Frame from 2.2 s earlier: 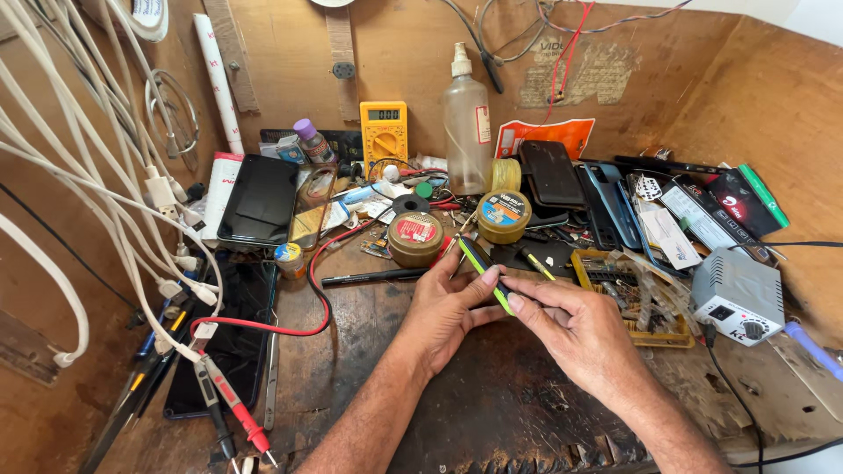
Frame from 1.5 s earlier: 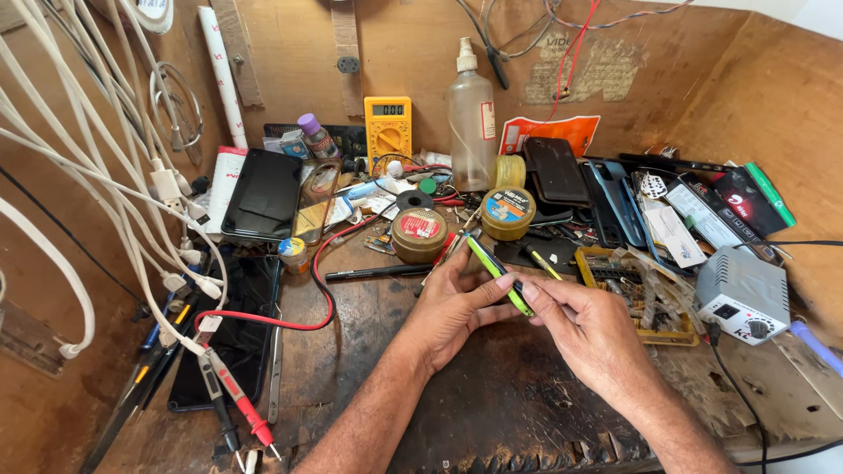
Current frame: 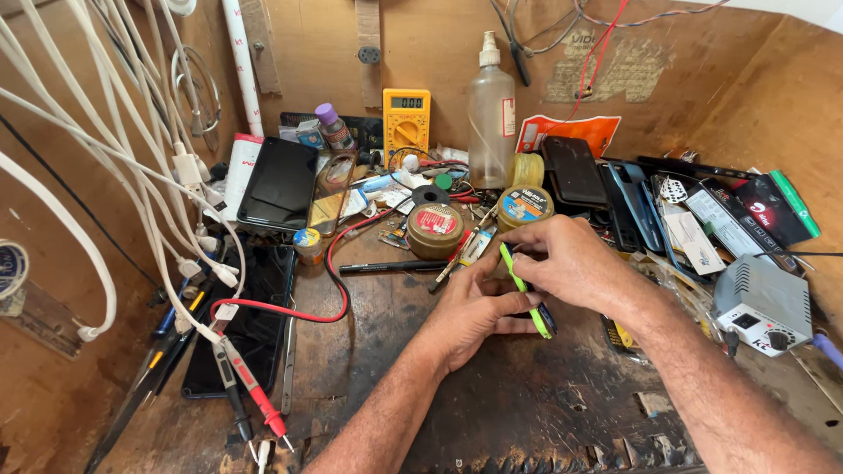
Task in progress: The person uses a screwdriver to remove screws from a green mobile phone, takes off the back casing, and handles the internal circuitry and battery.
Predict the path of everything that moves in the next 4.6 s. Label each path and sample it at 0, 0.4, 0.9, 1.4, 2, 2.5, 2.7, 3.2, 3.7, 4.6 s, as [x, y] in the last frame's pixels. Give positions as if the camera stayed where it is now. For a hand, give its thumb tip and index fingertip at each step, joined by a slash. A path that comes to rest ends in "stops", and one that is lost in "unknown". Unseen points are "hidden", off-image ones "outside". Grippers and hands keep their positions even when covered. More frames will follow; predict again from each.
green mobile phone body: [524, 290] [524, 292] [527, 292] [527, 291] [505, 274] stops
black phone front casing with keypad: [539, 305] [539, 306] [541, 305] [541, 302] [519, 266] [546, 234] [556, 212] [548, 207] [554, 218] [582, 245]
left hand: [532, 298]/[529, 249] [529, 294]/[526, 246] [531, 293]/[524, 245] [530, 285]/[531, 256] [513, 275]/[498, 228] [504, 271]/[500, 236] [496, 265]/[500, 237] [489, 263]/[501, 240] stops
right hand: [508, 257]/[501, 239] [514, 266]/[499, 244] [519, 265]/[508, 239] [516, 253]/[506, 239] [515, 302]/[534, 272] [552, 267]/[563, 244] [557, 240]/[581, 206] [546, 236]/[576, 195] [548, 255]/[579, 208] [595, 265]/[596, 249]

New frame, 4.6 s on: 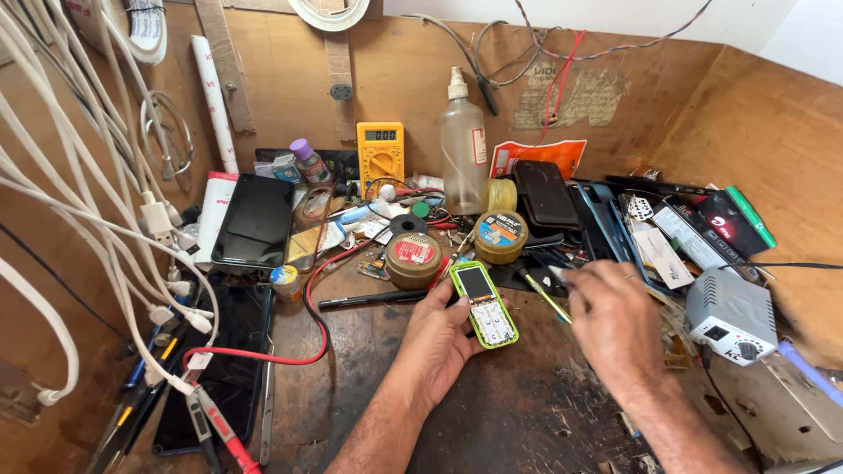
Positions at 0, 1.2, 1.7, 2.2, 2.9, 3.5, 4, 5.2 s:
yellow precision screwdriver: [548, 299] [529, 329] [528, 317] stops
left hand: [464, 294]/[477, 271] [472, 293]/[480, 271] [475, 295]/[481, 272] [489, 311]/[481, 271] [486, 309]/[476, 273] [487, 310]/[478, 272] [488, 310]/[477, 273] [492, 315]/[486, 280]
right hand: [568, 288]/[567, 273] [535, 339]/[542, 326] [542, 326]/[543, 312] [535, 320]/[525, 313] [531, 326]/[521, 321] [530, 331]/[520, 320] stops

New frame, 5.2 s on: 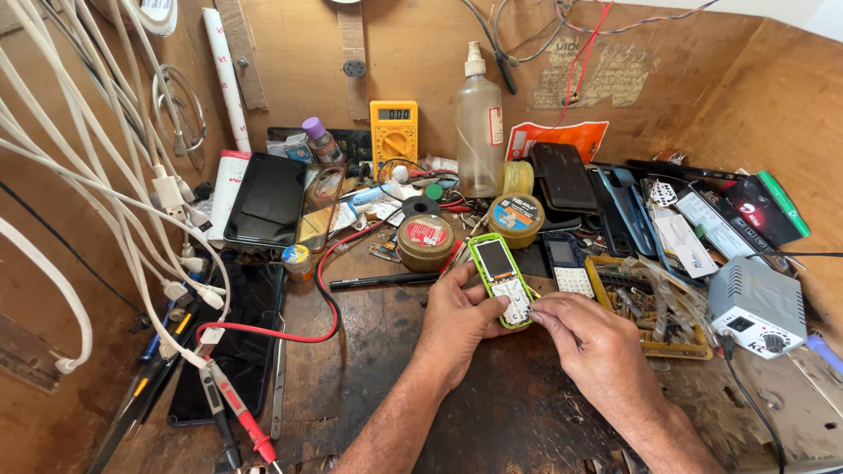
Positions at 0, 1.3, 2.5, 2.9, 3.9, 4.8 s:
green mobile phone body: [502, 280] [505, 276] [491, 312] [494, 310] [492, 314] [490, 317]
left hand: [506, 299]/[500, 264] [510, 294]/[504, 268] [502, 333]/[484, 281] [497, 328]/[486, 283] [498, 333]/[491, 286] [502, 327]/[487, 296]
right hand: [538, 318]/[539, 304] [532, 313]/[533, 297] [546, 317]/[544, 314] [521, 329]/[536, 342] [660, 282]/[657, 273] [627, 261]/[634, 253]

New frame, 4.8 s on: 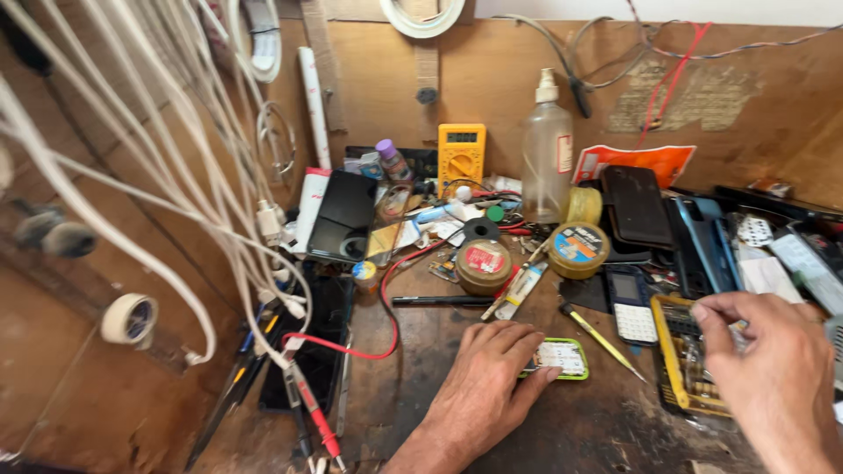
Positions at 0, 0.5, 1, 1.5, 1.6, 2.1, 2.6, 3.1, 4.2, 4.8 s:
black phone front casing with keypad: [631, 305] [631, 305] [631, 305] [631, 305] [631, 305] [631, 305] [642, 317] [617, 265] [629, 301] [629, 301]
left hand: [552, 374]/[540, 340] [523, 360]/[521, 338] [510, 334]/[512, 301] [507, 279]/[492, 237] [507, 280]/[490, 235] [616, 304]/[614, 299] [656, 323]/[609, 277] [616, 268]/[597, 260] [575, 392]/[571, 343] [562, 389]/[555, 324]
right hand: [701, 316]/[709, 308] [553, 348]/[556, 333] [587, 340]/[593, 329] [634, 331]/[651, 319] [646, 334]/[664, 326] [777, 373]/[786, 363] [766, 365]/[780, 357] [786, 371]/[794, 363] [691, 341]/[699, 339] [631, 353]/[619, 341]

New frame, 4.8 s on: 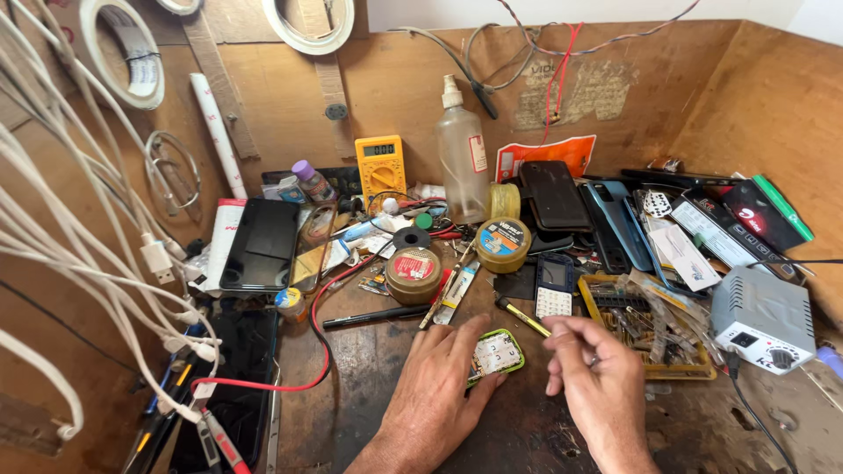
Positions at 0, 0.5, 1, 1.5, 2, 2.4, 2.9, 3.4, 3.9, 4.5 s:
right hand: [557, 334]/[547, 325] [530, 335]/[525, 331] [532, 334]/[522, 337] [522, 337]/[514, 336] [520, 337]/[514, 337] [526, 330]/[515, 335] [502, 339]/[508, 338] stops

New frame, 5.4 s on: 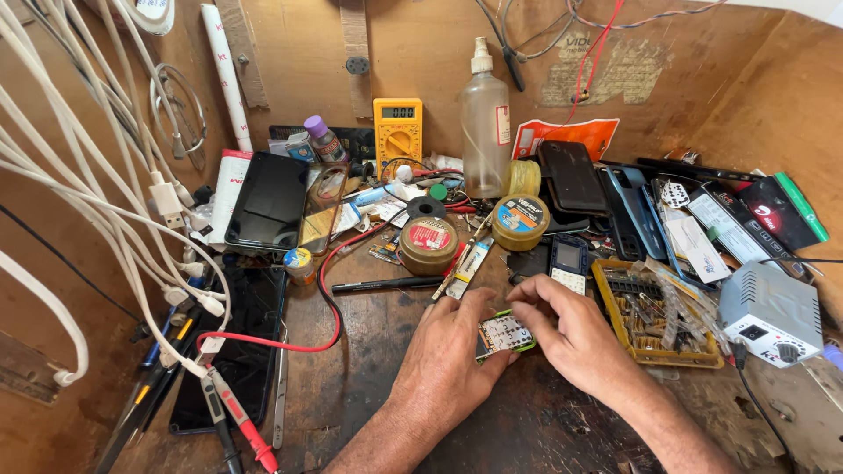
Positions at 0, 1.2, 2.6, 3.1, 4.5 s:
left hand: [507, 361]/[487, 295] [511, 364]/[506, 320] [508, 363]/[480, 270] [508, 361]/[482, 276] [498, 359]/[465, 265]
right hand: [516, 313]/[515, 304] [516, 323]/[524, 310] [516, 326]/[534, 332] [522, 323]/[529, 322] [514, 315]/[528, 318]

